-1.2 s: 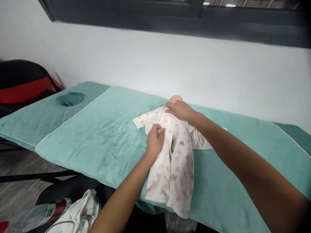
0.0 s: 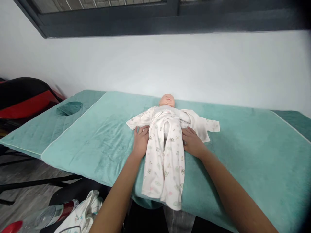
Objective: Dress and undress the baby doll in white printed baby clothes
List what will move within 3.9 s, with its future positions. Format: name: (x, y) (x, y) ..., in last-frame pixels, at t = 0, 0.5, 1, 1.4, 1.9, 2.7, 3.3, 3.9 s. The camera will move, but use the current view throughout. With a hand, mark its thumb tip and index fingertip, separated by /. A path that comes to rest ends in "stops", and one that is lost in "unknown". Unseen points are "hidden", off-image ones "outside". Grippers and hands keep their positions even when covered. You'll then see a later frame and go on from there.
white printed baby pants: (165, 157) (167, 157) (166, 157) (170, 157) (169, 163) stops
white printed baby shirt: (171, 117) (172, 117) (171, 118) (171, 117) (171, 119) (170, 122) (168, 128) (170, 130)
left hand: (150, 135)/(155, 133) (156, 140)/(159, 137) (154, 136)/(158, 133) (156, 137)/(160, 133) (144, 146)/(148, 148) (140, 124)/(140, 128) (164, 108)/(161, 108) (167, 102)/(165, 106)
right hand: (181, 142)/(178, 140) (178, 149)/(174, 151) (176, 152)/(171, 147) (179, 148)/(175, 146) (188, 151)/(189, 160) (200, 123)/(203, 129) (185, 112)/(184, 120) (170, 103)/(171, 110)

